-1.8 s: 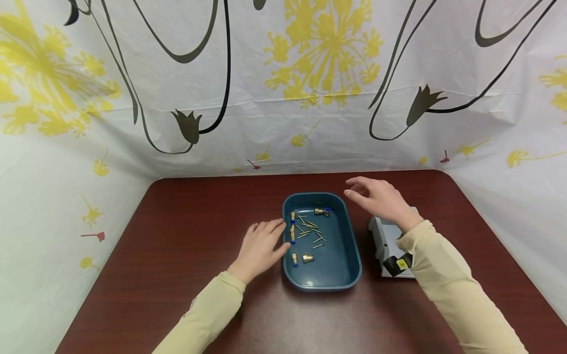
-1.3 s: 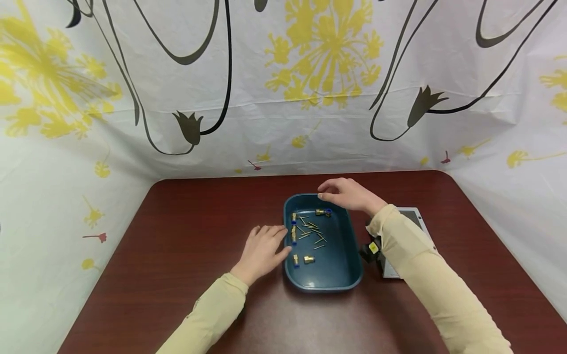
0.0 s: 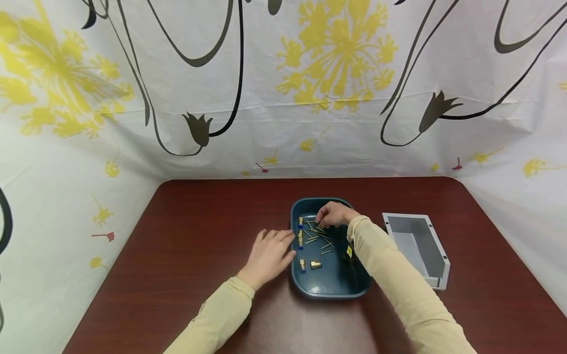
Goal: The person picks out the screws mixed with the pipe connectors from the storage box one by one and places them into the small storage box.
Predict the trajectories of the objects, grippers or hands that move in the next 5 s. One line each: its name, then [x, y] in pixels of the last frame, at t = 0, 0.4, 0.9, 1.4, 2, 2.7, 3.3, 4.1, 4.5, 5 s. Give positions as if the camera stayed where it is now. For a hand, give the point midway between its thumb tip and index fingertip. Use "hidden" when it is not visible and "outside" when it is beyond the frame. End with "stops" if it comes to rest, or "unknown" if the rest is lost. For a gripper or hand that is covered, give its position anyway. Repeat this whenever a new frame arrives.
thin brass screw: hidden hidden [317, 234] [316, 235] [316, 231] [319, 222] [329, 218] [354, 206] [371, 204] [387, 207]
right hand: [324, 224] [323, 226] [321, 233] [322, 234] [323, 231] [325, 224] [336, 217] [361, 208] [377, 207] [394, 209]

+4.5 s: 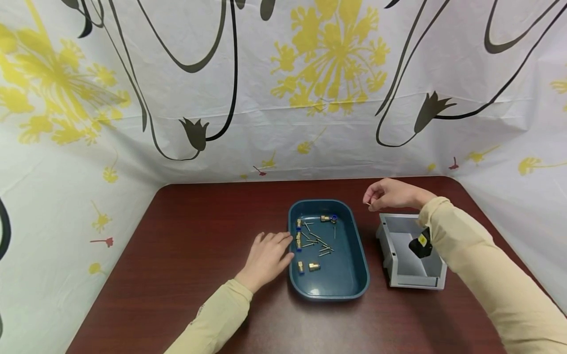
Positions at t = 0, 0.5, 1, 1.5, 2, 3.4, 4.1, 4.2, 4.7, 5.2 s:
thin brass screw: [367, 205] [383, 208] [395, 214] [401, 217] [416, 252] stops
right hand: [373, 207] [390, 209] [402, 216] [409, 221] [406, 221] [361, 210] [338, 214] [334, 215] [320, 226] [315, 235]

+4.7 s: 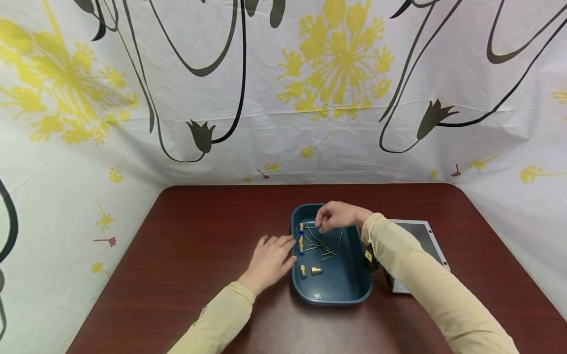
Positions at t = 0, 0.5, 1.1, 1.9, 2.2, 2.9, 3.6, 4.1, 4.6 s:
thin brass screw: [310, 249] [310, 249] [310, 249] [309, 249] [309, 249] [310, 248] [312, 242] [314, 236] [322, 227]
right hand: [324, 229] [318, 238] [315, 245] [315, 249] [315, 252] [315, 250] [319, 242] [322, 235] [329, 227]

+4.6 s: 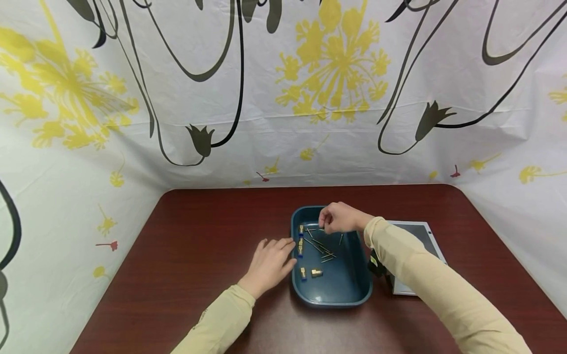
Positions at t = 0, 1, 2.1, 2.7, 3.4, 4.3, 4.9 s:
thin brass screw: [322, 229] [356, 218] [396, 225] [404, 233] [421, 262] stops
right hand: [329, 229] [364, 218] [404, 225] [409, 234] [405, 232] [375, 222] [342, 221]

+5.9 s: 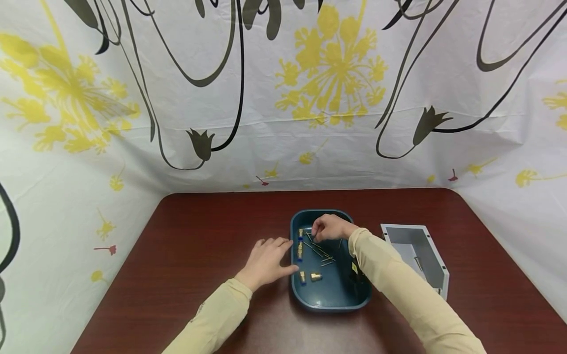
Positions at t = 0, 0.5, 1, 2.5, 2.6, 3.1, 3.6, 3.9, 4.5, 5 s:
thin brass screw: [315, 245] [315, 245] [316, 245] [312, 243] [312, 244] [312, 238] [317, 231] [325, 228] [342, 223] [357, 218]
right hand: [320, 238] [319, 242] [319, 242] [316, 244] [316, 244] [317, 238] [322, 232] [330, 228] [348, 223] [364, 218]

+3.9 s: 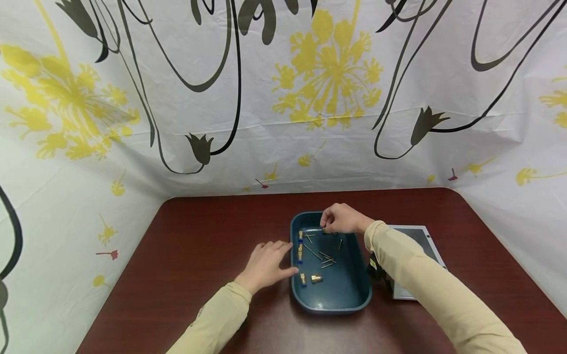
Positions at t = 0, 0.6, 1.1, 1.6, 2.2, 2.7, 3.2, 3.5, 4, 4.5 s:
thin brass screw: [323, 229] [341, 224] [355, 219] [375, 218] [394, 222] [405, 227] [410, 233] [411, 234] [417, 264] [417, 264]
right hand: [329, 229] [347, 224] [363, 219] [382, 219] [401, 223] [411, 227] [415, 234] [415, 235] [411, 229] [388, 217]

